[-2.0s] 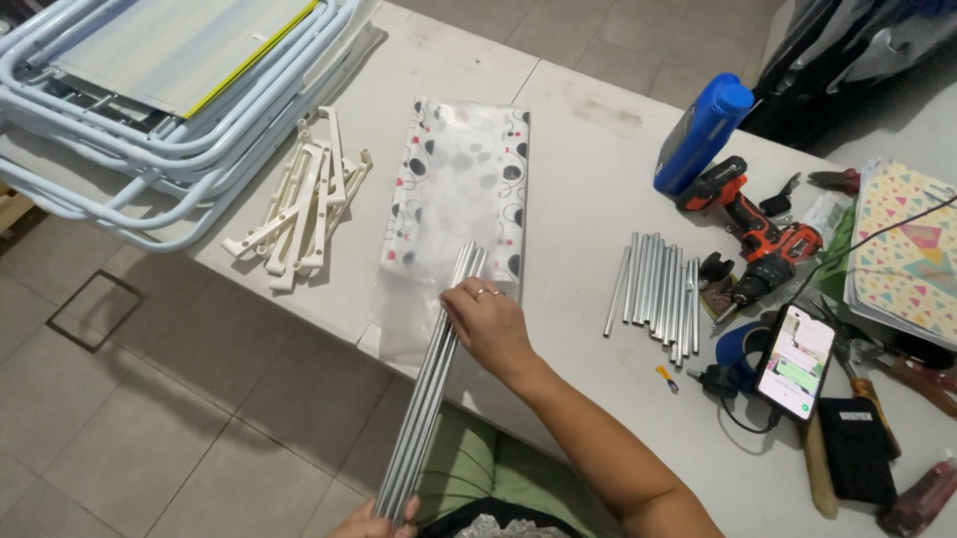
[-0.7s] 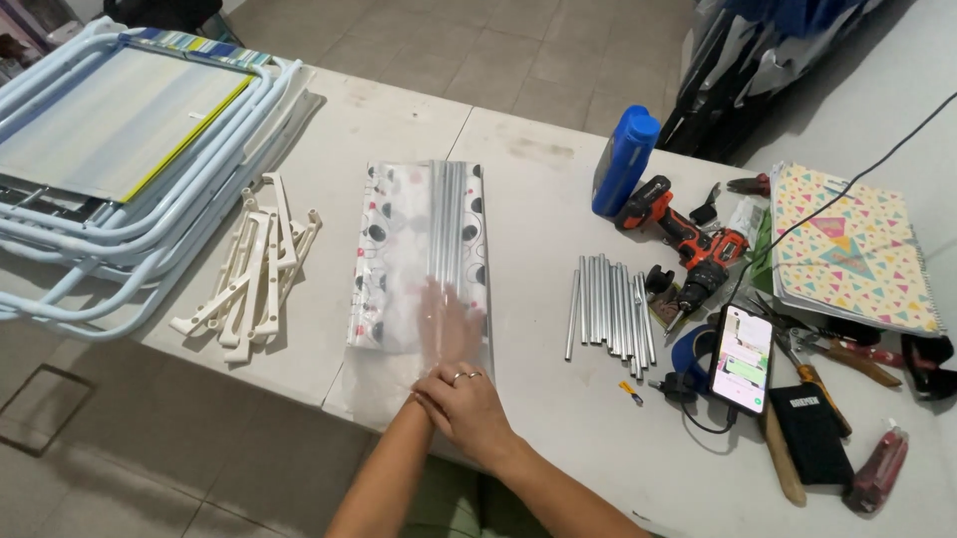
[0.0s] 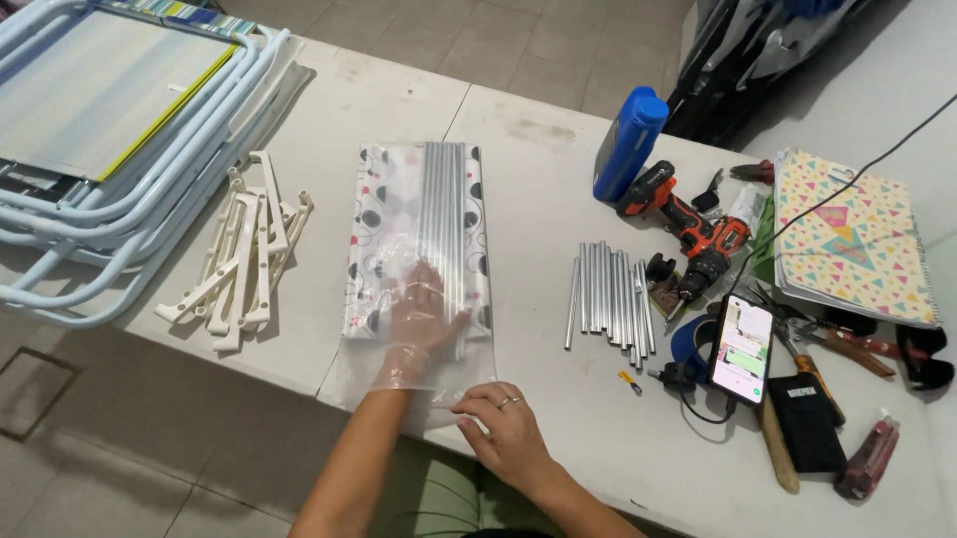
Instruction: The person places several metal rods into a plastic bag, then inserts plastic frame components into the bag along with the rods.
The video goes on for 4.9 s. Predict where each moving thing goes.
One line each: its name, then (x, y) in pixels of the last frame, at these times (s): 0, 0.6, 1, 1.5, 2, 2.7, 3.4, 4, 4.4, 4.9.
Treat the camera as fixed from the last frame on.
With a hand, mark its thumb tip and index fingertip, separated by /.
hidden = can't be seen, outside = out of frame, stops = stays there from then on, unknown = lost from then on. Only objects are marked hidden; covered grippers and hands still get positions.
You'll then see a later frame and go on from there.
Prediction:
bundle of short metal rods: (610, 297) (610, 297) (610, 297) (610, 297) (610, 297) (613, 294) (607, 292) (577, 296) (567, 344) (559, 345)
left hand: (470, 309)/(432, 268) (487, 317)/(479, 275) (489, 313)/(474, 274) (495, 357)/(487, 294) (476, 361)/(470, 319) (585, 310)/(572, 308) (640, 273)/(594, 285) (615, 312)/(599, 299) (587, 352)/(581, 335) (588, 361)/(582, 340)
right hand: (462, 418)/(456, 408) (468, 428)/(461, 418) (479, 429)/(472, 420) (493, 435)/(486, 426) (536, 398)/(528, 386) (612, 310)/(649, 301) (602, 311)/(636, 291) (567, 333)/(596, 298) (545, 343)/(554, 332) (534, 372)/(548, 352)

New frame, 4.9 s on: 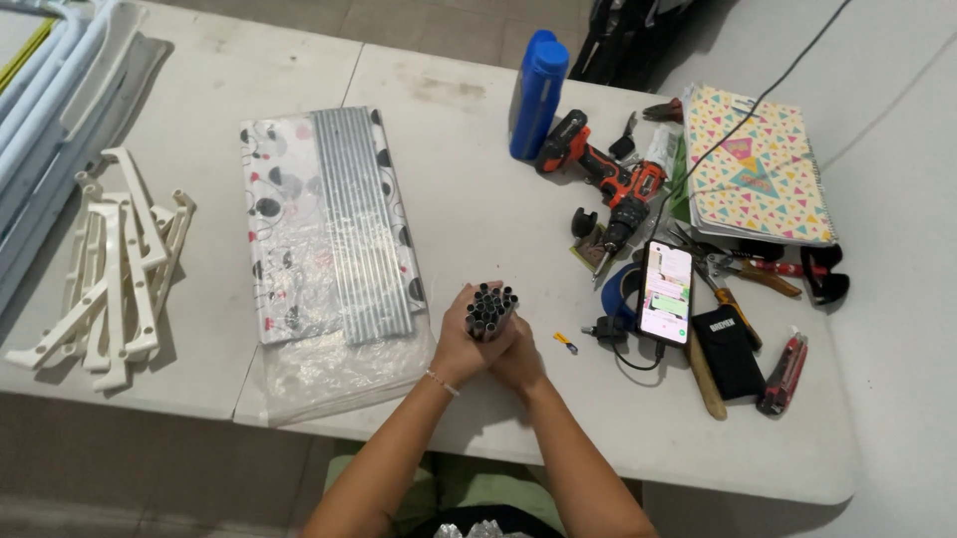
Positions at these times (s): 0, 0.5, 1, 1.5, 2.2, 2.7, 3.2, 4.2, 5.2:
bundle of short metal rods: (489, 314) (340, 470) (353, 505) (366, 392) (323, 300) (312, 205) (303, 188) (302, 179) (308, 174)
clear plastic bag with patterned fabric: (332, 257) (332, 257) (330, 257) (328, 253) (329, 255) (319, 301) (307, 285) stops
left hand: (515, 328)/(507, 307) (372, 463)/(368, 445) (381, 492)/(378, 478) (381, 378)/(387, 375) (339, 278)/(340, 274) (301, 232)/(273, 200) (315, 201)/(279, 173) (319, 214)/(317, 178) (343, 231)/(313, 243)
right hand: (467, 345)/(479, 322) (439, 403)/(428, 392) (354, 370)/(369, 368) (353, 345)/(355, 346) (336, 379)/(336, 379) (281, 467)/(297, 462) (309, 425)/(308, 422) (361, 398)/(361, 390) (337, 423)/(346, 410)

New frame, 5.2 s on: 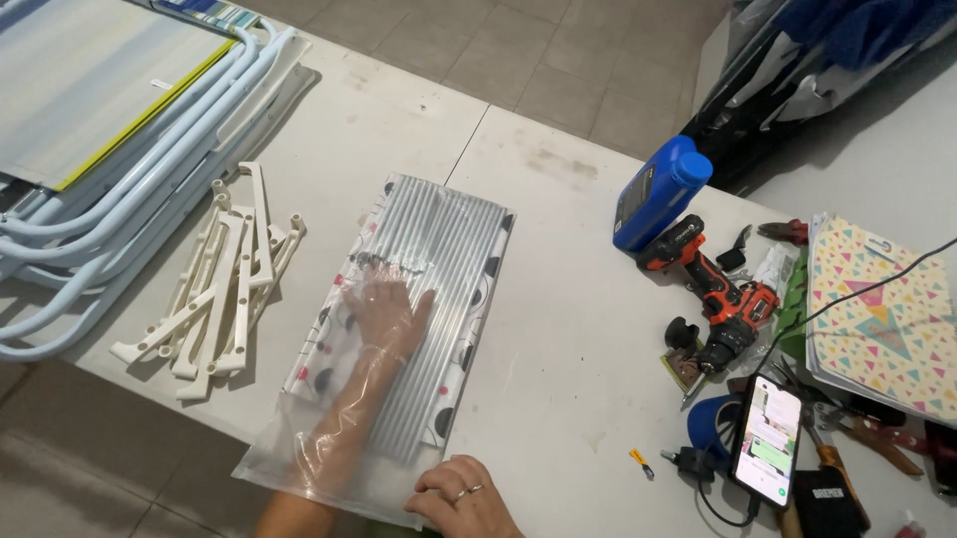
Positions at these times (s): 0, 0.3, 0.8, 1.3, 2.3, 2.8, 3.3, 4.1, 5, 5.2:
clear plastic bag with patterned fabric: (393, 341) (396, 342) (406, 340) (430, 333) (448, 334) stops
left hand: (434, 293)/(398, 295) (434, 302)/(406, 288) (455, 314)/(443, 270) (479, 309)/(453, 269) (502, 464)/(464, 412) outside/(423, 486) outside outside/(453, 536) (272, 299)/(187, 287) (276, 258)/(193, 258)
right hand: (406, 523)/(412, 504) (415, 506)/(416, 506) (451, 499)/(446, 504) (502, 479)/(505, 482) (512, 501)/(502, 492) (550, 512)/(547, 500) (752, 507)/(800, 510) (714, 503)/(747, 485) (518, 533)/(527, 494) (511, 532)/(520, 494)

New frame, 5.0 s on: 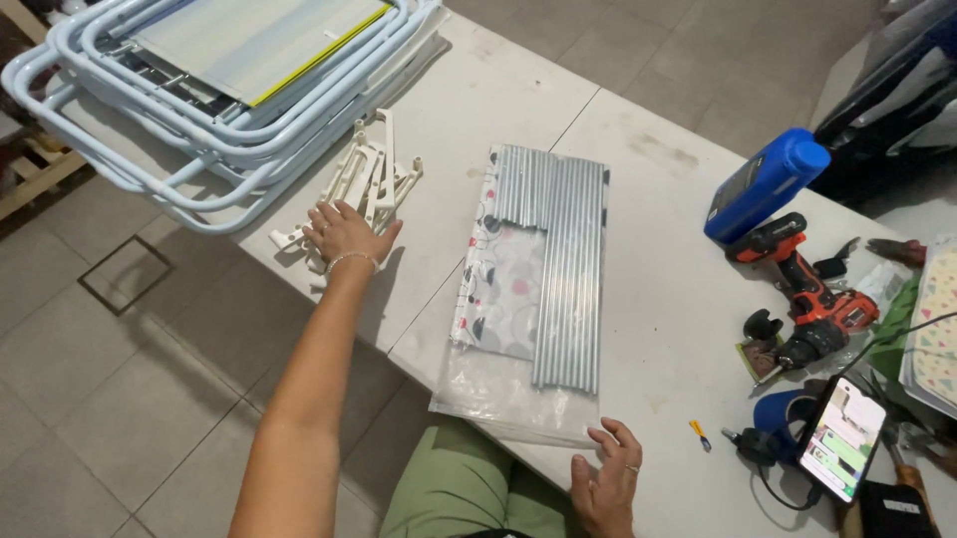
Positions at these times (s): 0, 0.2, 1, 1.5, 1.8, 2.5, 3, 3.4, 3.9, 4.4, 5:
bunch of white plastic frame pieces: (347, 202) (352, 198) (382, 101) (560, 342) (585, 365) (585, 364) (591, 359) (577, 354) (578, 365) (569, 371) (563, 375)
left hand: (397, 222)/(335, 200) (405, 190)/(341, 179) (408, 159)/(391, 142) (545, 399)/(585, 353) (556, 413)/(579, 359) (553, 402)/(560, 389) (557, 399)/(575, 395) (558, 398)/(550, 355) (546, 390)/(553, 381) (547, 399)/(557, 398) (554, 403)/(561, 403)
right hand: (580, 458)/(592, 431) (575, 455)/(586, 428) (589, 448)/(599, 422) (540, 433)/(541, 403) (557, 442)/(543, 440) (572, 422)/(555, 403) (579, 421)/(561, 404) (551, 427)/(558, 399) (568, 422)/(579, 396) (559, 426)/(562, 396) (560, 419)/(560, 398)

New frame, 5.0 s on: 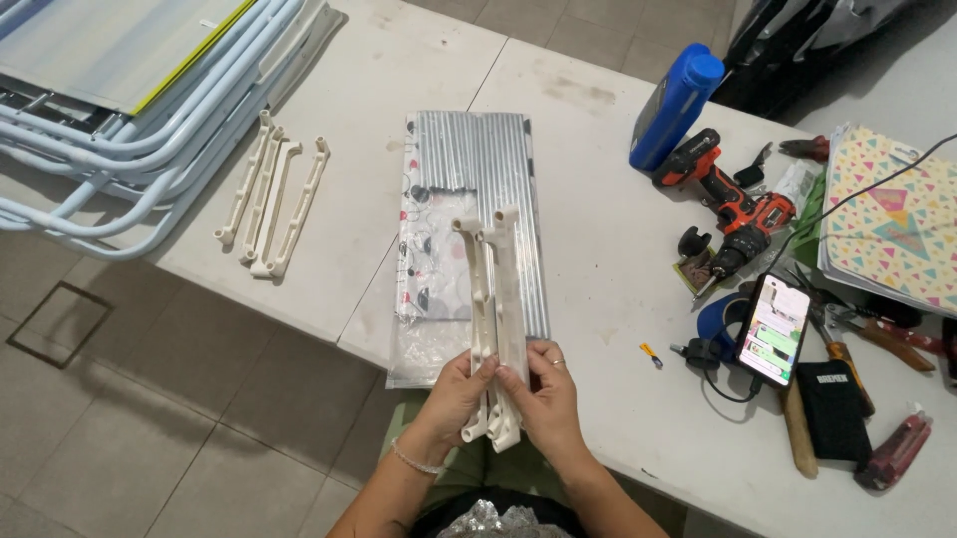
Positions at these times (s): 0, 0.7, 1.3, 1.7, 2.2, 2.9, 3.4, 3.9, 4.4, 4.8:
left hand: (496, 356)/(506, 355) (494, 355)/(501, 348) (498, 352)/(510, 340) (487, 356)/(508, 344) (498, 363)/(490, 354) (489, 372)/(510, 343) (488, 368)/(501, 330) (484, 358)/(491, 343) (493, 357)/(496, 329) (501, 363)/(506, 340)
right hand: (501, 369)/(500, 350) (529, 359)/(514, 347) (497, 368)/(496, 345) (508, 364)/(505, 345) (500, 369)/(496, 355) (504, 368)/(503, 340) (503, 370)/(501, 336) (500, 373)/(512, 330) (499, 375)/(512, 335) (504, 376)/(513, 338)

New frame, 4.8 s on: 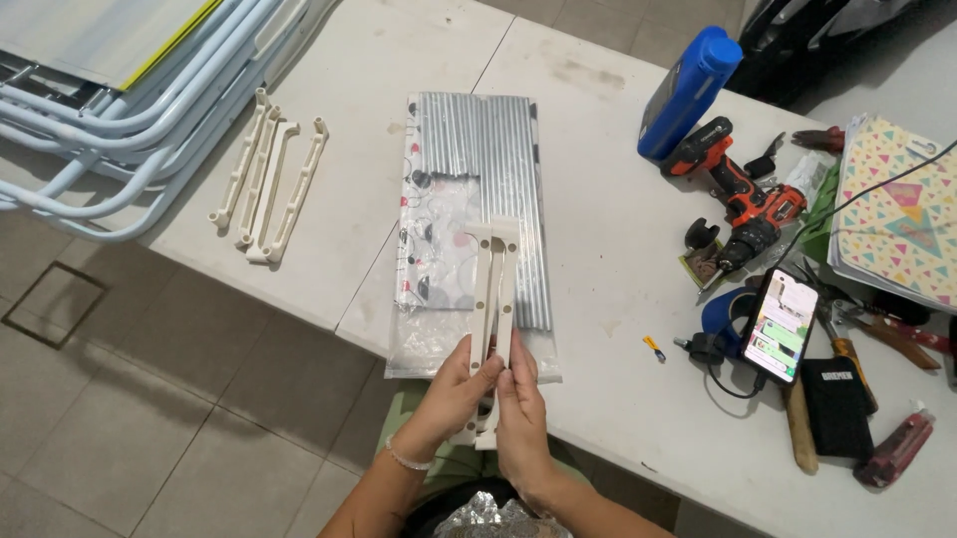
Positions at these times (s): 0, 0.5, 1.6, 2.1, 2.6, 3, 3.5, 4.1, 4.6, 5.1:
clear plastic bag with patterned fabric: (474, 233) (474, 233) (468, 242) (479, 227) (484, 221) (492, 209) (484, 208) stops
bunch of white plastic frame pieces: (490, 329) (396, 333) (468, 364) (504, 229) (517, 187) (528, 174) (516, 170) (513, 166) stops
left hand: (502, 356)/(507, 333) (416, 379)/(423, 364) (486, 364)/(492, 380) (525, 238)/(502, 246) (535, 189)/(493, 158) (521, 138)/(502, 150) (537, 219)/(515, 175) (496, 196)/(490, 171) (491, 196)/(493, 179) (516, 185)/(488, 167)
right hand: (505, 370)/(515, 330) (500, 376)/(505, 348) (498, 338)/(501, 336) (499, 348)/(501, 349) (497, 350)/(502, 353) (498, 333)/(505, 351) (491, 338)/(498, 336) stops

